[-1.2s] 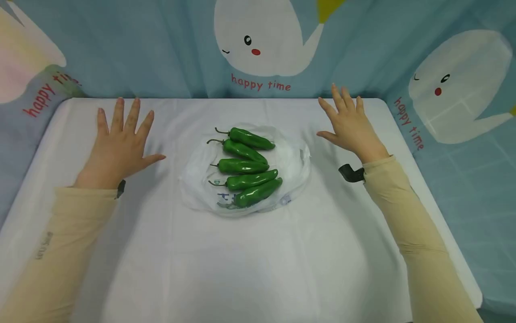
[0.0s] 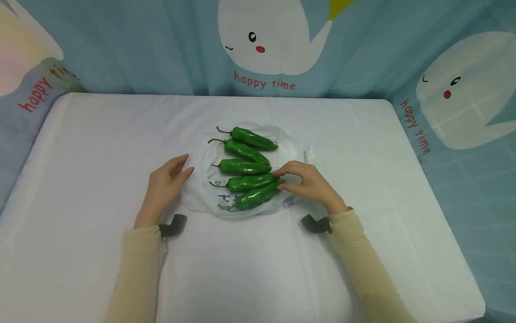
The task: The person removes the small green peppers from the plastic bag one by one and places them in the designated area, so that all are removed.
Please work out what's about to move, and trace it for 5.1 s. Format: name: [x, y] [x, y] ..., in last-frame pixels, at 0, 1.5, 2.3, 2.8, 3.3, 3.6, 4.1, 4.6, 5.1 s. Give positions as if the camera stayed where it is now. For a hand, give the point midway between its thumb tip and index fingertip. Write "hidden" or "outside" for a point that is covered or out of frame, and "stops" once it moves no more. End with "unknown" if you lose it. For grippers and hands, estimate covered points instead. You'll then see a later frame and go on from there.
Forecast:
green pepper: [258, 196] [258, 198] [260, 194] [261, 185] [264, 174] [267, 161] [272, 146] [285, 128] [301, 118]
right hand: [272, 184] [264, 197] [266, 195] [270, 190] [274, 179] [277, 170] [280, 155] [291, 137] [304, 126]

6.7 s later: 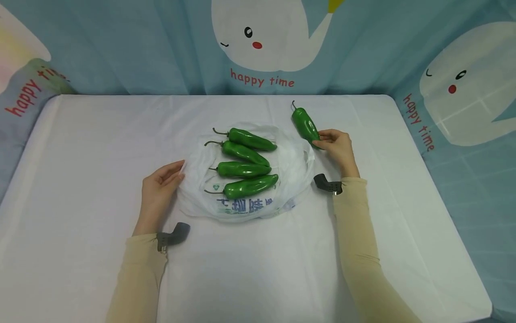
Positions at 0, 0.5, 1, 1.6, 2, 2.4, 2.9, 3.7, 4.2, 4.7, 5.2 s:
right hand: [312, 137] [306, 135] [307, 134] [307, 134] [311, 133] [311, 129] [302, 135] [270, 167] [265, 175] [262, 181] [258, 189]

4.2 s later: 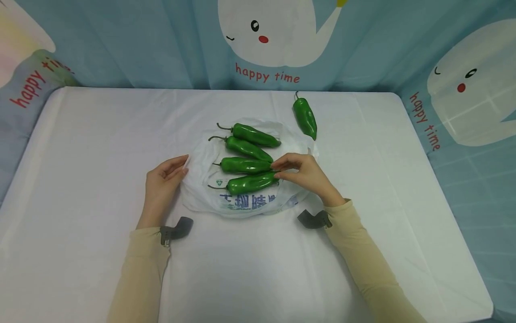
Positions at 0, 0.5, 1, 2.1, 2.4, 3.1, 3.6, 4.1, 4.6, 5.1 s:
green pepper: [252, 184] [252, 183] [251, 185] [248, 186] [248, 187] [248, 185] [249, 184] [251, 181] [259, 168] [264, 159]
right hand: [269, 172] [265, 178] [261, 186] [254, 192] [254, 191] [255, 188] [257, 187] [260, 182] [268, 172] [274, 165]

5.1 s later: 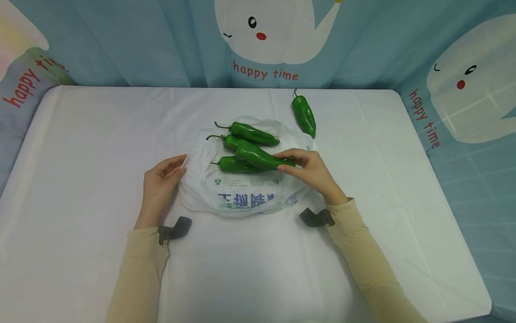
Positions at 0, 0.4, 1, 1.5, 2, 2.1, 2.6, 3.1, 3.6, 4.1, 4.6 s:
green pepper: [263, 158] [268, 151] [274, 142] [280, 135] [287, 131] [288, 130] [298, 126] [311, 119] [323, 119] [329, 124] [330, 130]
right hand: [272, 164] [278, 158] [285, 150] [292, 145] [298, 141] [299, 140] [306, 136] [319, 131] [330, 128] [334, 131] [335, 136]

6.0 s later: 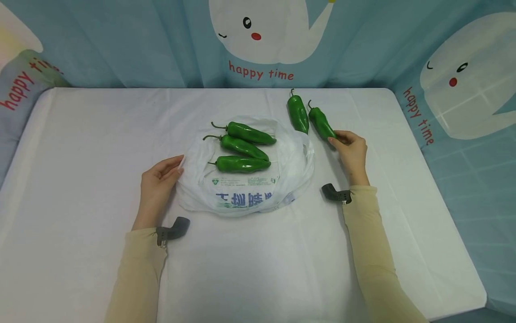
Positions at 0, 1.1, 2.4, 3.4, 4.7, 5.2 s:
green pepper: [322, 127] [314, 117] [310, 114] stops
right hand: [328, 134] [317, 125] [318, 122] [303, 121] [268, 145] [258, 154]

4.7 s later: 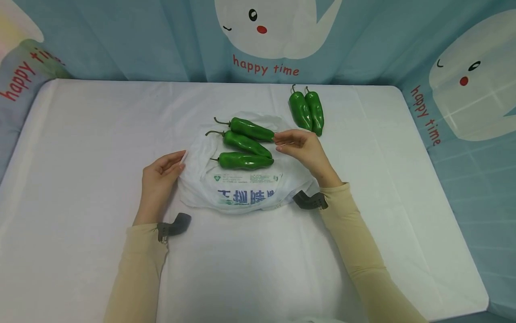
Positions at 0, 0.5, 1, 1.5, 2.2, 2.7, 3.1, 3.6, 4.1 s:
green pepper: [245, 161] [245, 161] [244, 162] [244, 166] [242, 169] [245, 167] [250, 164] [254, 161] [258, 155]
right hand: [271, 143] [261, 152] [260, 156] [258, 164] [255, 173] [259, 171] [264, 168] [269, 165] [272, 160]

